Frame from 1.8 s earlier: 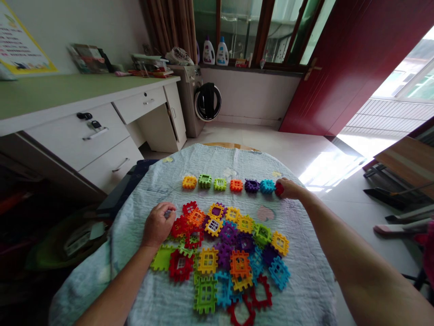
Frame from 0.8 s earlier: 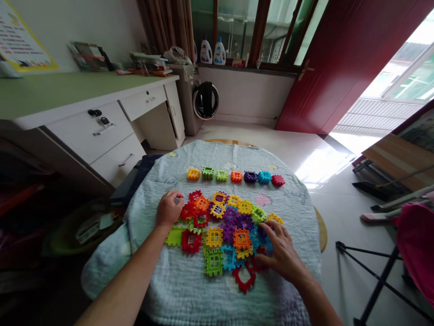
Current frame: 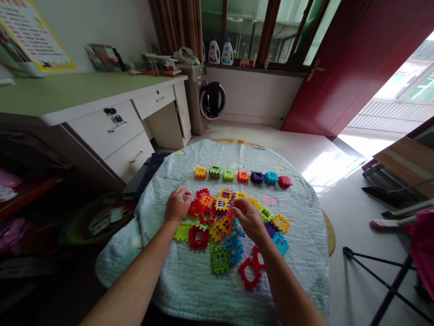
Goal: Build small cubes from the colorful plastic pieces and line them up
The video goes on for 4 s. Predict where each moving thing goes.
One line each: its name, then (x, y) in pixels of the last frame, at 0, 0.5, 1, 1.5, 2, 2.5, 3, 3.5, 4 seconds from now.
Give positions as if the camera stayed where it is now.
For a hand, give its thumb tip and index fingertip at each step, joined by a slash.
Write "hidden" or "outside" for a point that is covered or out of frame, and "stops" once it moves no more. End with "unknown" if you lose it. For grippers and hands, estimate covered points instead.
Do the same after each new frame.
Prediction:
light blue window piece: (234, 248) (237, 230) (243, 223) (244, 221) (243, 222) (247, 220) (264, 203) (273, 174) (273, 175)
right hand: (233, 209)/(233, 207) (236, 263)/(226, 245) (247, 252)/(244, 239) (239, 228)/(243, 212) (241, 228)/(240, 212) (245, 226)/(243, 210) (261, 208)/(260, 195) (273, 180)/(270, 171) (273, 180)/(271, 168)

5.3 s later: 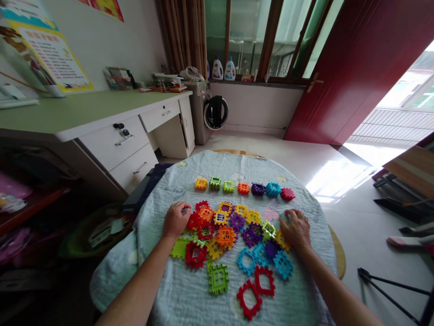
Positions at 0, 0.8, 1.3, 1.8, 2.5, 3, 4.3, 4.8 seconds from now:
purple plastic piece: (225, 208) (228, 208) (230, 207) (229, 209) (227, 209) (231, 204) (188, 188) (191, 183)
orange window piece: (227, 236) (229, 240) (233, 278) stops
yellow window piece: (215, 249) (216, 252) (213, 267) stops
left hand: (188, 209)/(191, 210) (230, 227)/(231, 217) (228, 217)/(228, 207) (223, 213)/(226, 210) (244, 238)/(246, 228) (227, 205)/(236, 200) (187, 195)/(191, 189) (186, 188)/(192, 184)

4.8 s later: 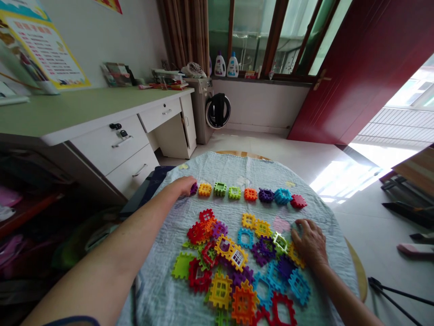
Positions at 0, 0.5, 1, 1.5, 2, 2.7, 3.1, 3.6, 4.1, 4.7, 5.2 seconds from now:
yellow window piece: (263, 228) (263, 228) (263, 228) (263, 228) (263, 228) (263, 228) (263, 228) (263, 228) (266, 229) (283, 230) (306, 241)
red window piece: (196, 234) (196, 234) (196, 234) (196, 234) (197, 232) (198, 240) (197, 239) (200, 224) stops
left hand: (188, 194)/(194, 190) (189, 192)/(193, 189) (188, 193)/(196, 183) (194, 227)/(198, 219) (194, 229)/(195, 223) (198, 233)/(198, 227) (196, 230)/(195, 224) (192, 224)/(192, 220) (191, 226)/(193, 225) stops
right hand: (294, 228)/(296, 223) (294, 228)/(296, 223) (295, 228)/(296, 222) (294, 228)/(296, 223) (295, 228)/(296, 223) (297, 228)/(296, 224) (300, 228)/(297, 227) (295, 226)/(293, 223) (270, 225)/(269, 224) (283, 234)/(281, 227) (300, 245)/(299, 230)

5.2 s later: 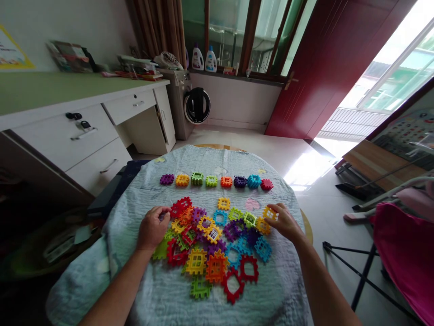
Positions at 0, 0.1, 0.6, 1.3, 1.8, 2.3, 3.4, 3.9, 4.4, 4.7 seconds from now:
yellow window piece: (270, 214) (269, 220) (267, 219) (266, 220) (264, 218) (264, 218) (274, 214) (266, 213) (264, 210) (246, 199)
yellow window piece: (263, 226) (263, 227) (267, 222) (266, 223) (264, 221) (264, 220) (274, 217) (266, 216) (264, 212) (246, 201)
right hand: (265, 218)/(265, 207) (264, 225)/(263, 213) (264, 223)/(264, 212) (263, 223)/(261, 218) (265, 213)/(262, 212) (261, 222)/(262, 213) (270, 219)/(273, 212) (262, 220)/(263, 209) (260, 214)/(261, 205) (242, 205)/(242, 195)

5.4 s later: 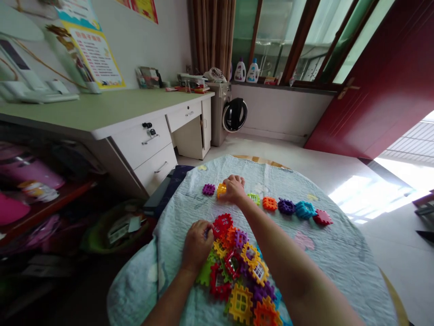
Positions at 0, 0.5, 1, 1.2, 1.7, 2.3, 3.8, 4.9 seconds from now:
lime green window piece: hidden hidden (302, 254) (303, 260) (295, 258) (286, 255) stops
left hand: (210, 231)/(213, 231) (210, 231)/(214, 231) (212, 230)/(213, 230) (212, 230)/(213, 230) (212, 231)/(213, 230) (213, 231)/(214, 230) (217, 234)/(218, 229) (222, 239)/(220, 228)
right hand: (220, 197)/(223, 187) (224, 197)/(226, 184) (296, 243)/(292, 238) (303, 249)/(297, 247) (284, 241)/(276, 238) (293, 241)/(288, 236) (298, 243)/(290, 238) (298, 244)/(290, 238)

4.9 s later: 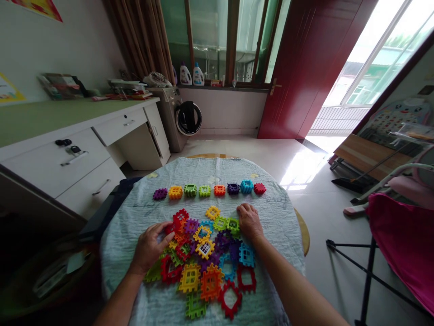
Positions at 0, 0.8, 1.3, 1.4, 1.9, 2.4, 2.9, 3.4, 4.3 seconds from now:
red window piece: (175, 226) (168, 223) hidden hidden hidden (165, 218) (168, 211) (168, 218) (165, 221)
left hand: (172, 233)/(172, 225) (162, 225)/(165, 225) (166, 219)/(171, 210) (172, 219)/(182, 210) (182, 211)/(189, 206) (170, 217)/(173, 206) (171, 218)/(171, 202) (164, 212)/(166, 217) (165, 229)/(166, 221)

